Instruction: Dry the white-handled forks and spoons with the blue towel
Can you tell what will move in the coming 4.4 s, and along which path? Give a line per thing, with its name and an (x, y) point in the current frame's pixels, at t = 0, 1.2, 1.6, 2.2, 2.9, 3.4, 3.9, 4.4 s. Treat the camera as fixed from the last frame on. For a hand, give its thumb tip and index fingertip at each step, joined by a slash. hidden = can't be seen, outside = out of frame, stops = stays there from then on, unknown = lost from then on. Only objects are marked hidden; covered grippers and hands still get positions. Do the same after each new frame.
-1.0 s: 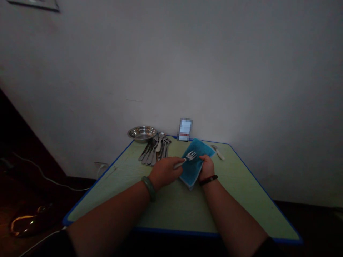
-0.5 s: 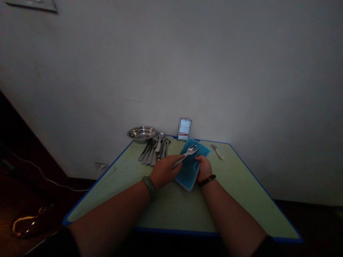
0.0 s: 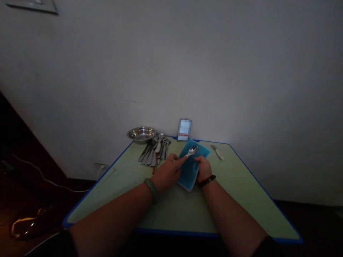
left hand: (181, 170)/(188, 156) (183, 170)/(184, 163) (182, 168)/(183, 159) (182, 168)/(183, 161) (181, 164)/(182, 159) (180, 162)/(185, 154) (181, 163)/(187, 154) (183, 167)/(186, 156)

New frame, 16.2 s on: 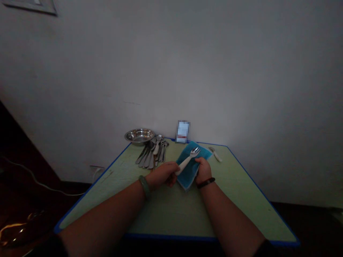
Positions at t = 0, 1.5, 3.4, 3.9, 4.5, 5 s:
white-handled fork: (188, 160) (186, 159) (180, 152) (185, 154) (189, 155) (188, 153)
left hand: (179, 168)/(178, 173) (177, 164)/(177, 172) (167, 154)/(168, 162) (174, 157)/(175, 166) (179, 160)/(178, 166) (178, 160)/(176, 166)

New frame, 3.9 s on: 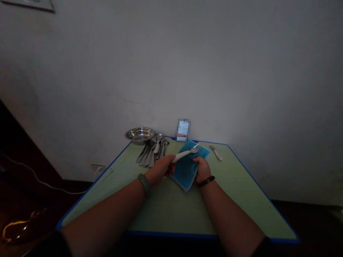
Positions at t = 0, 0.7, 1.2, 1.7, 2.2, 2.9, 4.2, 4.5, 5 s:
left hand: (175, 156)/(175, 164) (180, 159)/(178, 164) (178, 158)/(177, 165) (175, 156)/(175, 159) (177, 158)/(179, 154) (177, 164)/(179, 158) (182, 162)/(182, 165) (186, 165)/(182, 164) (182, 163)/(183, 164)
right hand: (193, 160)/(191, 156) (192, 161)/(189, 158) (192, 160)/(189, 156) (193, 159)/(190, 155) (191, 160)/(188, 155) (189, 159)/(187, 155) (187, 156)/(185, 155) stops

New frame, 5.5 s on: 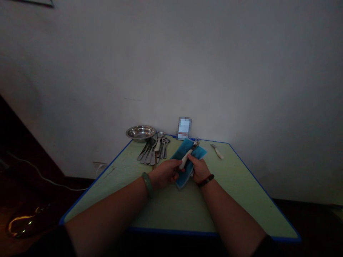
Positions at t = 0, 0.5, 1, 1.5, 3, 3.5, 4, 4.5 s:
white-handled fork: (189, 153) (188, 152) (186, 149) (182, 147) (188, 150) stops
blue towel: (188, 161) (187, 162) (186, 164) (186, 166) (185, 163) (184, 166) (181, 166) (181, 166)
left hand: (182, 161)/(182, 165) (185, 162)/(183, 165) (182, 161)/(180, 161) (180, 159)/(177, 160) (187, 169)/(187, 165) (181, 159)/(178, 150) (178, 157)/(180, 154) (182, 159)/(185, 156)
right hand: (188, 154)/(188, 152) (188, 154)/(187, 153) (189, 155)/(187, 152) (190, 155)/(188, 151) (183, 160)/(183, 155) (185, 160)/(184, 154) (185, 158)/(189, 150) (189, 154)/(196, 144)

